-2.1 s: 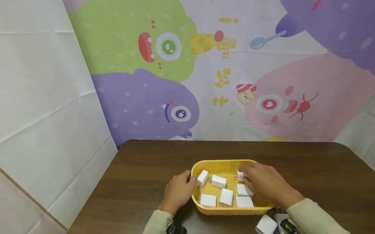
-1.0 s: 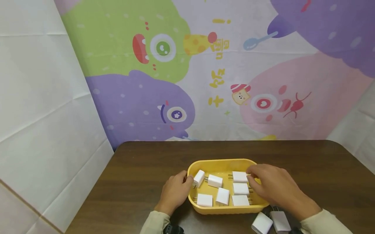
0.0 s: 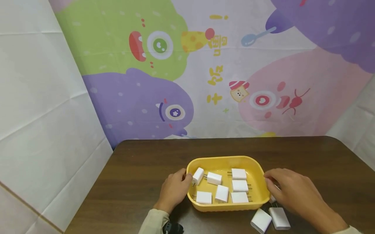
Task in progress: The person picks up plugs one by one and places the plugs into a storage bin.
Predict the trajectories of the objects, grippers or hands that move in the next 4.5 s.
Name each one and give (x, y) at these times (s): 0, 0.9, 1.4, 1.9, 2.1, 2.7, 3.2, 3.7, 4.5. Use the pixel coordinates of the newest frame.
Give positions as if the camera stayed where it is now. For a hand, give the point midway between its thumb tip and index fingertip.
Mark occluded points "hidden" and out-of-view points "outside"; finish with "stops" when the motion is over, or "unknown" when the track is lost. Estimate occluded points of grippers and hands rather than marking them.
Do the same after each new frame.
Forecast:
white charger plug: (272, 198) (272, 198) (273, 193) (273, 192) (274, 192) (275, 194) (274, 195) (274, 194) (278, 190)
right hand: (259, 176) (266, 186) (267, 189) (266, 191) (266, 191) (262, 192) (262, 192) (263, 191) (265, 186)

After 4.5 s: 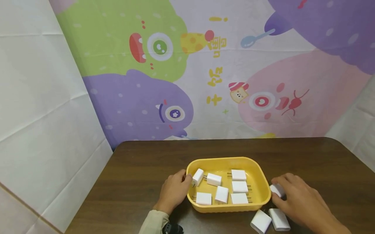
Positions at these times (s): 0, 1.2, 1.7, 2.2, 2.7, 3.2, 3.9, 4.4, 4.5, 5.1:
white charger plug: (277, 190) (275, 180) (265, 180) (255, 183) (247, 186) (240, 191) (232, 192) (229, 191) stops
right hand: (265, 187) (265, 176) (255, 177) (246, 179) (239, 183) (233, 188) (225, 187) stops

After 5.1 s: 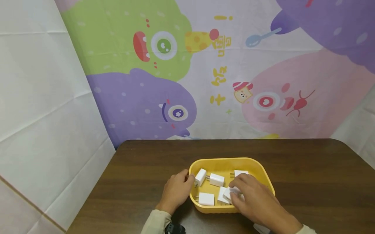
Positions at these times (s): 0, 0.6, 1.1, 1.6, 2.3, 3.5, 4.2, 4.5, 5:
right hand: (227, 186) (236, 183) (249, 182) (256, 186) (263, 198) (253, 217) (251, 226) (251, 227) (250, 230)

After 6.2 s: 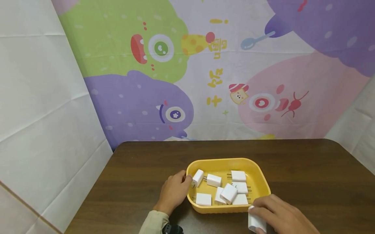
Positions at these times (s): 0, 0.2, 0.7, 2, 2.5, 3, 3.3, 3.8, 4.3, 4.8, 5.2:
white charger plug: (257, 220) (257, 213) (256, 203) (250, 183) (253, 184) (254, 193) stops
right hand: (245, 217) (246, 210) (247, 198) (242, 178) (245, 178) (247, 182) (252, 185) (258, 190) (259, 196) (264, 198) (265, 202)

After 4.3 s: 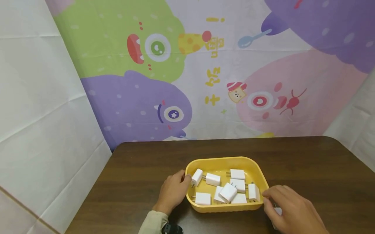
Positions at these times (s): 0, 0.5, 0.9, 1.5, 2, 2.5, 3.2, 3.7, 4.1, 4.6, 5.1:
right hand: (258, 194) (263, 197) (264, 200) (268, 206) (267, 212) (266, 214) (265, 211) (267, 215) (266, 216) (266, 216) (271, 208)

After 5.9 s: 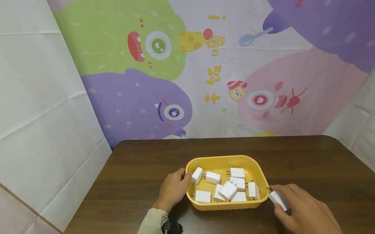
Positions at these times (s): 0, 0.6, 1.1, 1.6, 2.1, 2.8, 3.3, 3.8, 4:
white charger plug: (279, 200) (269, 193) (252, 186) (241, 180) (233, 176) (226, 172) (220, 173) stops
right hand: (266, 193) (258, 186) (243, 180) (232, 176) (224, 172) (220, 168) (220, 168) (226, 168) (229, 167)

